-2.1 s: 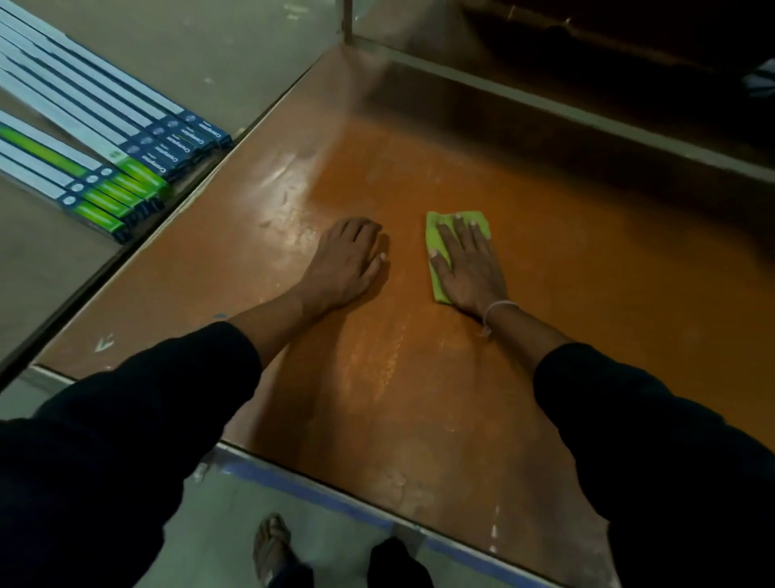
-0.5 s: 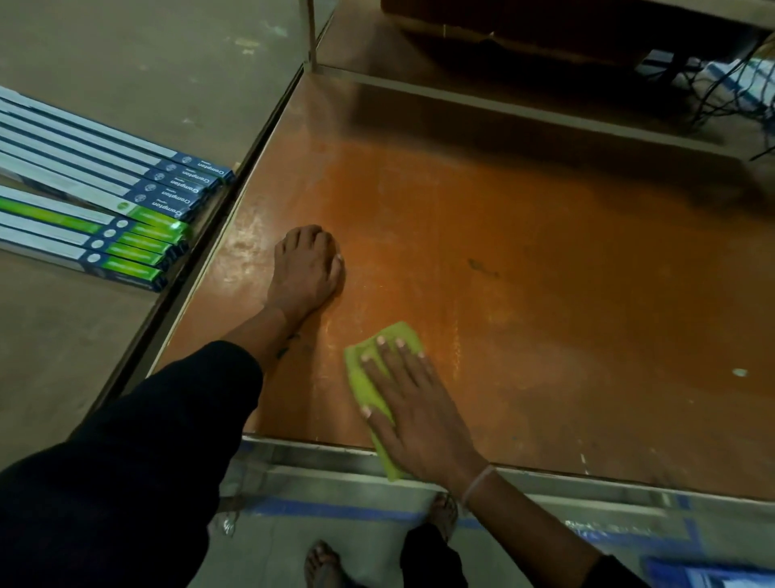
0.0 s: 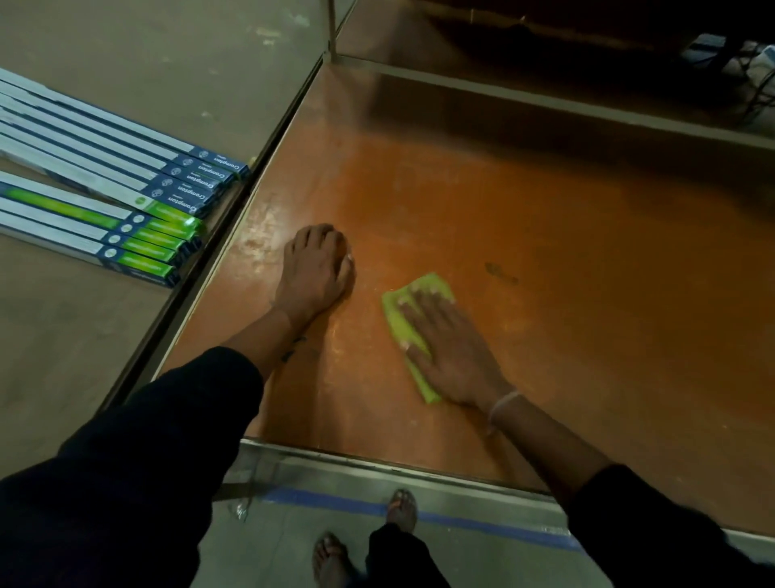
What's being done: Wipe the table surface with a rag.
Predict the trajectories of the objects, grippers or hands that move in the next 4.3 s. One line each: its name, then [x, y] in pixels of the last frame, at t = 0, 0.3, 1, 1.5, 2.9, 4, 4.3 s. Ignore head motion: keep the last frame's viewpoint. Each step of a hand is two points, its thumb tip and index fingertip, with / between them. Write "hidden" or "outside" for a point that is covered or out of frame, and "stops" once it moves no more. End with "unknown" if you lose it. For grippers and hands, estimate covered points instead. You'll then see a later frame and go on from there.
yellow-green rag: [423, 333] [426, 297] [401, 257] [396, 177] [354, 171] [343, 211] [329, 212]
left hand: [347, 258]/[336, 244] [347, 259]/[338, 243] [314, 225]/[302, 213] [312, 222]/[299, 206] [312, 223]/[297, 207] [256, 307]/[251, 282] [239, 340]/[238, 315]
right hand: [409, 341]/[407, 301] [413, 305]/[407, 269] [389, 260]/[378, 233] [381, 174]/[378, 156] [336, 169]/[333, 149] [320, 208]/[328, 185] [301, 206]/[317, 184]

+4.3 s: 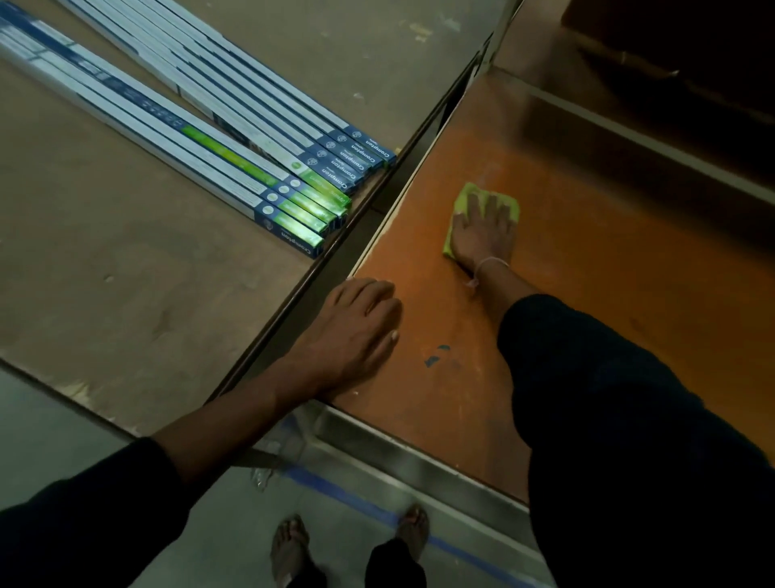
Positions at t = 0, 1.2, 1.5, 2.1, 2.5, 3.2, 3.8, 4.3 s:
yellow-green rag: [481, 223] [390, 314] [401, 280] [345, 348] [358, 354] [510, 450] [556, 466] [558, 466]
left hand: [392, 331]/[390, 305] [277, 333]/[305, 320] [308, 383]/[310, 342] [313, 412]/[308, 368] [309, 412]/[308, 373] [367, 395]/[368, 340] [512, 448]/[520, 420] [524, 460]/[528, 428]
right hand: [458, 210]/[474, 192] [362, 305]/[380, 271] [373, 270]/[393, 239] [308, 345]/[333, 304] [325, 345]/[356, 305] [484, 436]/[514, 402] [588, 469]/[600, 434] [570, 499]/[579, 471]

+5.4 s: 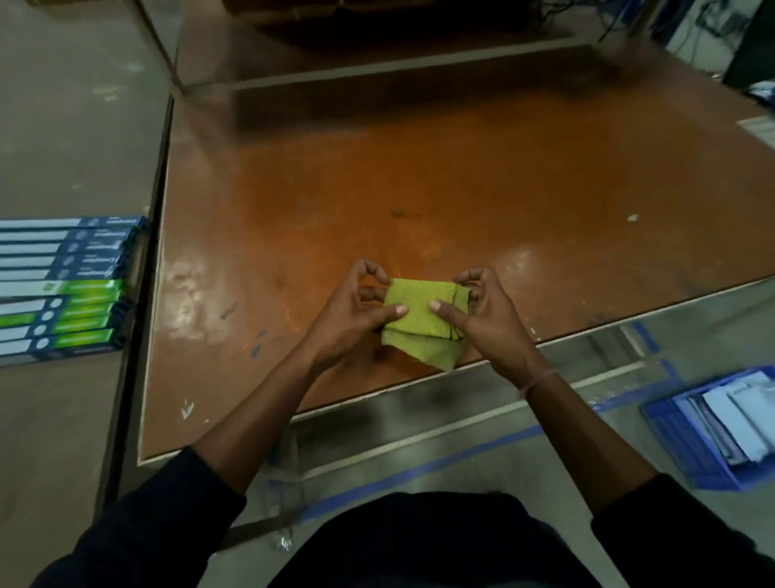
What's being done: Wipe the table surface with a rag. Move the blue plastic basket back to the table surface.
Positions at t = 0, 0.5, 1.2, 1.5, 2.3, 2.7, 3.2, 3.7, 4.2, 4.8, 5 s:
yellow-green rag: [425, 320] [629, 313] outside outside outside outside stops
left hand: [404, 310]/[386, 286] [611, 303]/[623, 287] outside outside outside outside outside outside [772, 388]/[773, 380] [726, 387]/[731, 379] [732, 388]/[734, 382]
right hand: [435, 303]/[458, 282] [658, 315]/[688, 305] outside outside outside outside outside outside outside outside outside

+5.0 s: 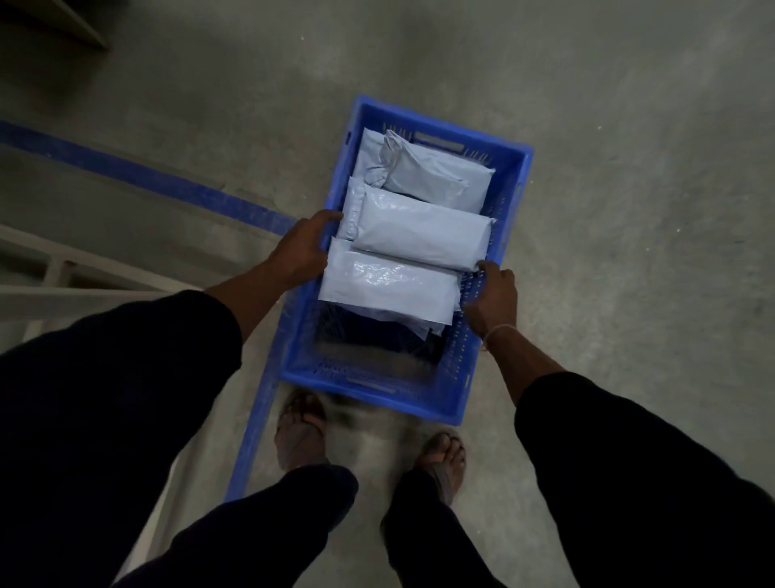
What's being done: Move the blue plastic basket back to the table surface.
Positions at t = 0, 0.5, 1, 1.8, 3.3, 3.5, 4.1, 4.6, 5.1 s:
left hand: [330, 262]/[336, 225] [261, 261]/[281, 191] unknown
right hand: [470, 303]/[479, 270] [530, 294]/[543, 242] unknown

